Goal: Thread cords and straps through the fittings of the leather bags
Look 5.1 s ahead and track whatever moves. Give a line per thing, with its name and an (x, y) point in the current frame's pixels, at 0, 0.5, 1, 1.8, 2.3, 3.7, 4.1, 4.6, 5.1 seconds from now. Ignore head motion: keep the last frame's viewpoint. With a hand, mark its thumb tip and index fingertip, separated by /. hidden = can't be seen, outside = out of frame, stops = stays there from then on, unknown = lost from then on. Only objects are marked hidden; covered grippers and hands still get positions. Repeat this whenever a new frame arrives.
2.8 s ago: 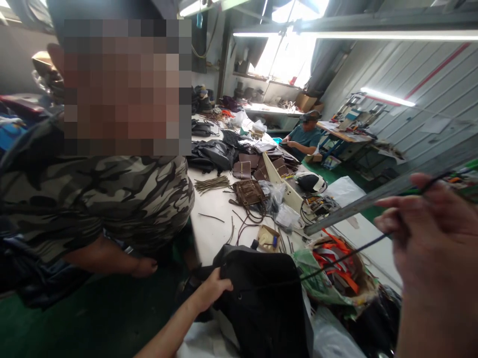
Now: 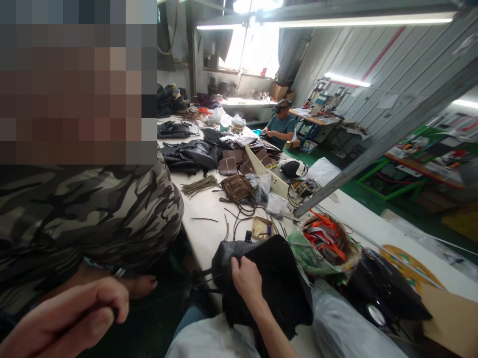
black leather backpack: (263, 283) (264, 293) (268, 297) (271, 298) (272, 298) (261, 293) (257, 297) (263, 302) (266, 303)
black drawstring cord: hidden hidden (236, 278) (236, 275) (237, 276) (247, 270) (270, 280) (292, 290) (263, 287)
right hand: (234, 258)/(235, 270) (234, 272)/(238, 259) (237, 281)/(241, 261) (235, 280)/(239, 261) (234, 280)/(239, 263) (264, 273)/(260, 273) (321, 298)/(314, 291) (361, 303)/(353, 292) (269, 290)/(266, 274)

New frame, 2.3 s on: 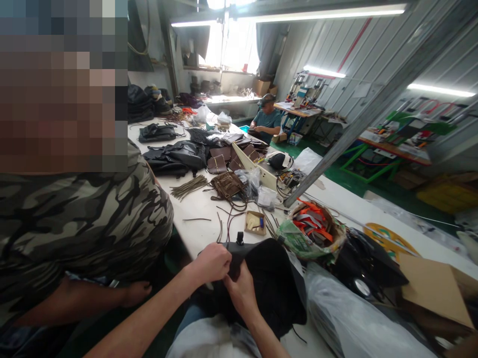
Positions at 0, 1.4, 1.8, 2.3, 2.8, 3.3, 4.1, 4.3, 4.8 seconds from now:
black leather backpack: (261, 284) (252, 282) (250, 286) (256, 290) (257, 289) (255, 289) stops
black drawstring cord: (228, 268) (238, 261) (259, 268) (279, 274) (254, 275) (252, 264) (250, 258) stops
left hand: (224, 263)/(224, 268) (215, 271)/(222, 244) (210, 275)/(211, 247) (210, 282)/(224, 259) (225, 277)/(241, 270) (246, 266)/(251, 254) (246, 255)/(243, 261) (246, 255)/(243, 261) (246, 259)/(245, 262)
right hand: (225, 273)/(229, 256) (253, 262)/(251, 263) (305, 277)/(300, 272) (338, 276)/(332, 268) (260, 277)/(256, 263) (259, 268)/(254, 264) (255, 260)/(253, 262) (254, 261)/(251, 264) (253, 256)/(251, 258)

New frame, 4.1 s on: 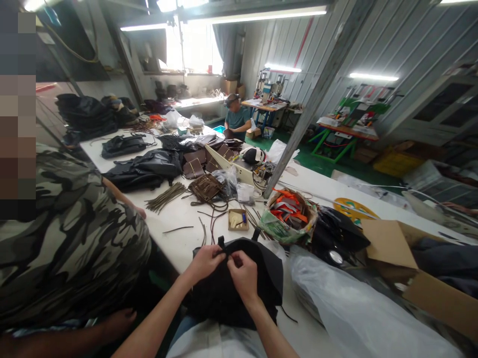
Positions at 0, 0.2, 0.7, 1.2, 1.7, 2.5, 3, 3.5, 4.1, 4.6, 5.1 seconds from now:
black leather backpack: (233, 285) (233, 286) (233, 285) (236, 283) (226, 286) (229, 285) (235, 279) (236, 265) (229, 258) (225, 254) (223, 259)
black drawstring cord: (227, 257) (226, 257) (226, 255) (229, 254) (227, 254) (218, 240) hidden hidden (247, 264) (247, 231) (242, 243)
left hand: (224, 254)/(221, 261) (223, 255)/(222, 261) (223, 258)/(224, 262) (229, 269)/(234, 269) (226, 271)/(229, 273) (207, 282)/(222, 268) (203, 249)/(210, 252) (224, 265)/(221, 232) (227, 254)/(231, 259) (249, 249)/(248, 242) (245, 241)/(245, 241)
right hand: (232, 257)/(230, 260) (231, 258)/(229, 262) (229, 254)/(229, 257) (232, 255)/(229, 252) (231, 240)/(232, 245) (216, 210)/(221, 201) (277, 275)/(268, 267) (261, 251)/(265, 254) (251, 268)/(252, 272) (253, 223)/(250, 226) (250, 236)/(257, 226)

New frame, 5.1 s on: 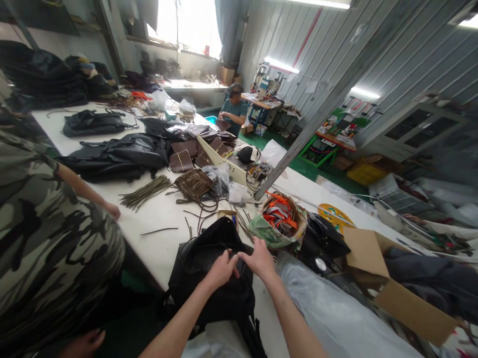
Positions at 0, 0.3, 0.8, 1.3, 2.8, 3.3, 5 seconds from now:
black drawstring cord: (235, 255) (247, 241) (239, 218) (250, 253) (250, 262) (251, 261) (279, 255)
left hand: (239, 255)/(237, 252) (240, 229)/(244, 230) (244, 180)/(248, 182) (247, 249)/(248, 257) (245, 261)/(247, 265) (247, 261)/(248, 266) (233, 271)/(238, 274)
right hand: (244, 247)/(252, 235) (253, 260)/(246, 248) unknown

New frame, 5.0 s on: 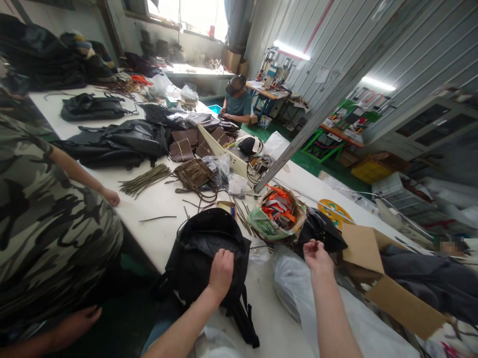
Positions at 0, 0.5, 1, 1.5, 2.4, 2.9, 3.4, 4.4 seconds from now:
black drawstring cord: (275, 247) (282, 249) (289, 248) (289, 247) (237, 226) (236, 226) (234, 233) (233, 233)
left hand: (228, 260)/(233, 263) (225, 262)/(233, 249) (230, 262)/(237, 253) (234, 263)/(242, 259) (240, 264)/(241, 239) (240, 265)/(239, 239) (239, 243)/(231, 239) (232, 243)/(234, 250)
right hand: (318, 233)/(312, 234) (327, 235)/(331, 240) (339, 238)/(340, 240) (332, 232)/(336, 235) (242, 228)/(240, 229) (241, 229)/(238, 229) (236, 232)/(235, 232) (235, 233)/(232, 234)

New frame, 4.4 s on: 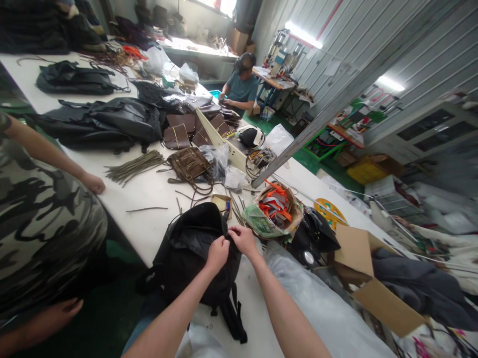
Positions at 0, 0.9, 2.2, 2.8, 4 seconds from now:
black drawstring cord: (228, 231) (230, 233) (224, 219) (215, 217) (222, 209)
left hand: (226, 241)/(227, 248) (229, 234)/(229, 234) (204, 234)/(205, 225) (219, 206)/(214, 215) (220, 208)/(216, 216)
right hand: (230, 231)/(226, 231) (232, 231)/(232, 239) (236, 197)/(231, 197) (215, 212)/(213, 217) (221, 211)/(217, 207)

